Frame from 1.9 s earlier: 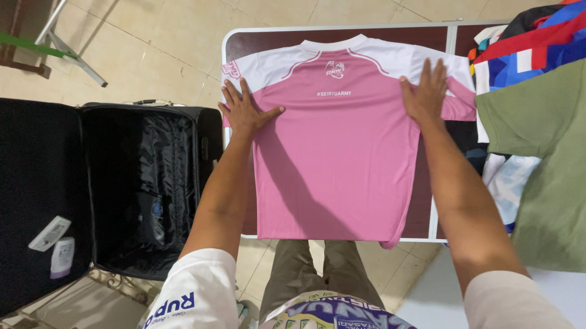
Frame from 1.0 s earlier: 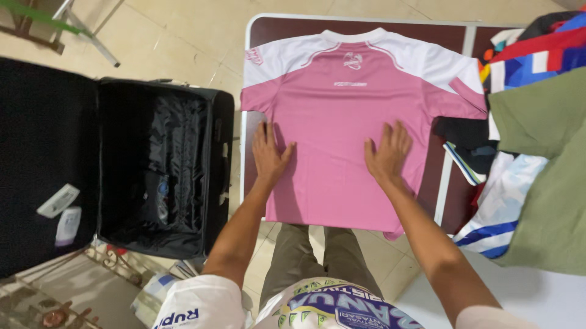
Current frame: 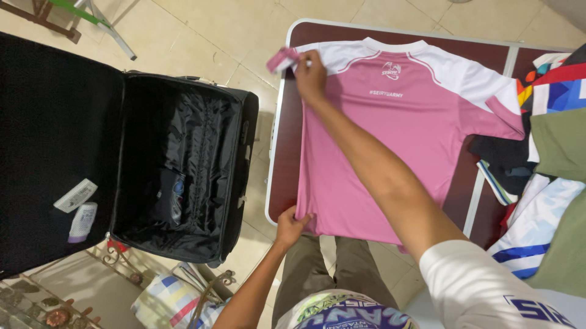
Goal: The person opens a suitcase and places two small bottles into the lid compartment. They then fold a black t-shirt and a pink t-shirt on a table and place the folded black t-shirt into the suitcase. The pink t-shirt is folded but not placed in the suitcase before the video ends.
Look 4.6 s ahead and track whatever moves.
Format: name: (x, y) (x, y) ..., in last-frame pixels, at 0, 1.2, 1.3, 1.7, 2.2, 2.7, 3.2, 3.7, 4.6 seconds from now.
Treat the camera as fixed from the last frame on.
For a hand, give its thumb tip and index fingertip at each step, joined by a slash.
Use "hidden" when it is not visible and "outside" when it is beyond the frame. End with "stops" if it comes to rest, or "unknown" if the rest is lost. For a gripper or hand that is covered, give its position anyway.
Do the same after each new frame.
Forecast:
pink and white t-shirt: (381, 137) (397, 135) (394, 133) (386, 137) (384, 134) (388, 130) (380, 133) (383, 142) (384, 141)
left hand: (311, 213)/(308, 207) (326, 205)/(322, 209) (325, 204)/(322, 208) (323, 207)/(320, 211) (321, 215)/(310, 210) (321, 219)/(318, 220) (313, 216)/(315, 216) (323, 242)/(316, 225) (311, 254)/(312, 248)
right hand: (303, 55)/(302, 59) (451, 84)/(454, 79) (438, 79)/(453, 72) (350, 47)/(354, 36) (359, 25)/(367, 11) (354, 184)/(363, 181) (343, 222)/(342, 221) (343, 231)/(336, 228) (337, 243)/(334, 240)

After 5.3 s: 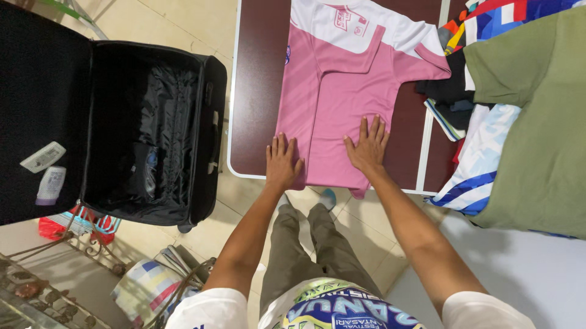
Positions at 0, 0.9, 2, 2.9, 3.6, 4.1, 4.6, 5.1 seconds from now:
pink and white t-shirt: (341, 93) (344, 77) (335, 73) (343, 70) (341, 72) (345, 75) (345, 71) (331, 68)
left hand: (302, 161)/(290, 138) (318, 49)/(305, 18) (306, 24)/outside (303, 11)/outside (322, 39)/(310, 11) (386, 158)/(370, 160) (379, 155)/(372, 156) (347, 166)/(345, 162)
right hand: (345, 137)/(366, 116) (380, 39)/(399, 26) (347, 22)/(348, 8) (304, 66)/(309, 47) (361, 55)/(374, 40) (434, 47)/(440, 45) (462, 18)/(457, 23) outside

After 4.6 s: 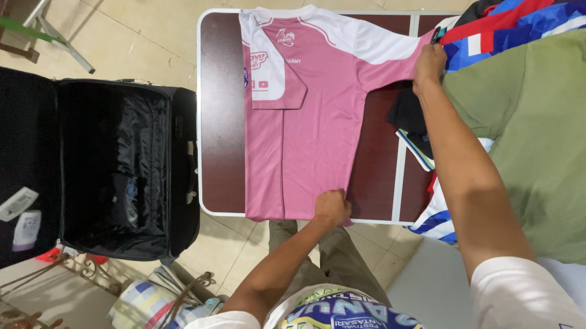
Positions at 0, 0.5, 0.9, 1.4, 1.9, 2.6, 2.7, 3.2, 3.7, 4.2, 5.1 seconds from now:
pink and white t-shirt: (307, 111) (286, 120) (281, 123) (286, 124) (287, 125) (284, 128) (283, 127) (282, 118) (289, 118) (284, 119) (285, 115)
left hand: (347, 201)/(341, 201) (314, 217)/(312, 212) (300, 222)/(297, 215) (303, 233)/(306, 231) (307, 236)/(309, 232) (298, 239)/(294, 232) (293, 236)/(286, 229) (281, 143)/(267, 117) (253, 64)/(230, 44) (243, 58)/(236, 60) (304, 121)/(311, 101)
right hand: (428, 45)/(424, 50) (314, 12)/(317, 19) (284, 48)/(278, 38) (318, 35)/(313, 26) (289, 137)/(301, 112) (302, 226)/(307, 204) (302, 220)/(307, 197) (303, 122)/(310, 101) (310, 67)/(317, 42) (308, 75)/(315, 42) (314, 48)/(318, 54)

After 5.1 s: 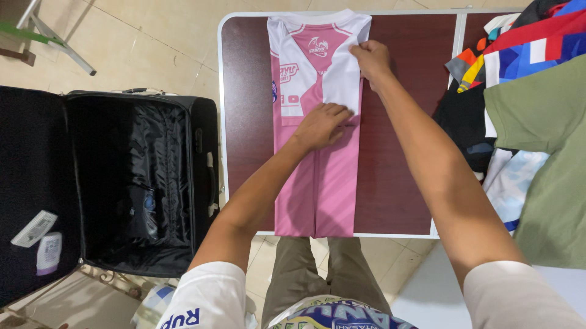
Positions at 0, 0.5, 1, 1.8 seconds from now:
pink and white t-shirt: (318, 123) (320, 125) (322, 125) (322, 135)
left hand: (341, 131)/(350, 110) (329, 123)/(316, 94) (321, 136)/(304, 108) (299, 208)/(281, 188)
right hand: (351, 48)/(355, 55) (359, 37)/(365, 40) (323, 137)/(338, 110) (335, 202)/(347, 181)

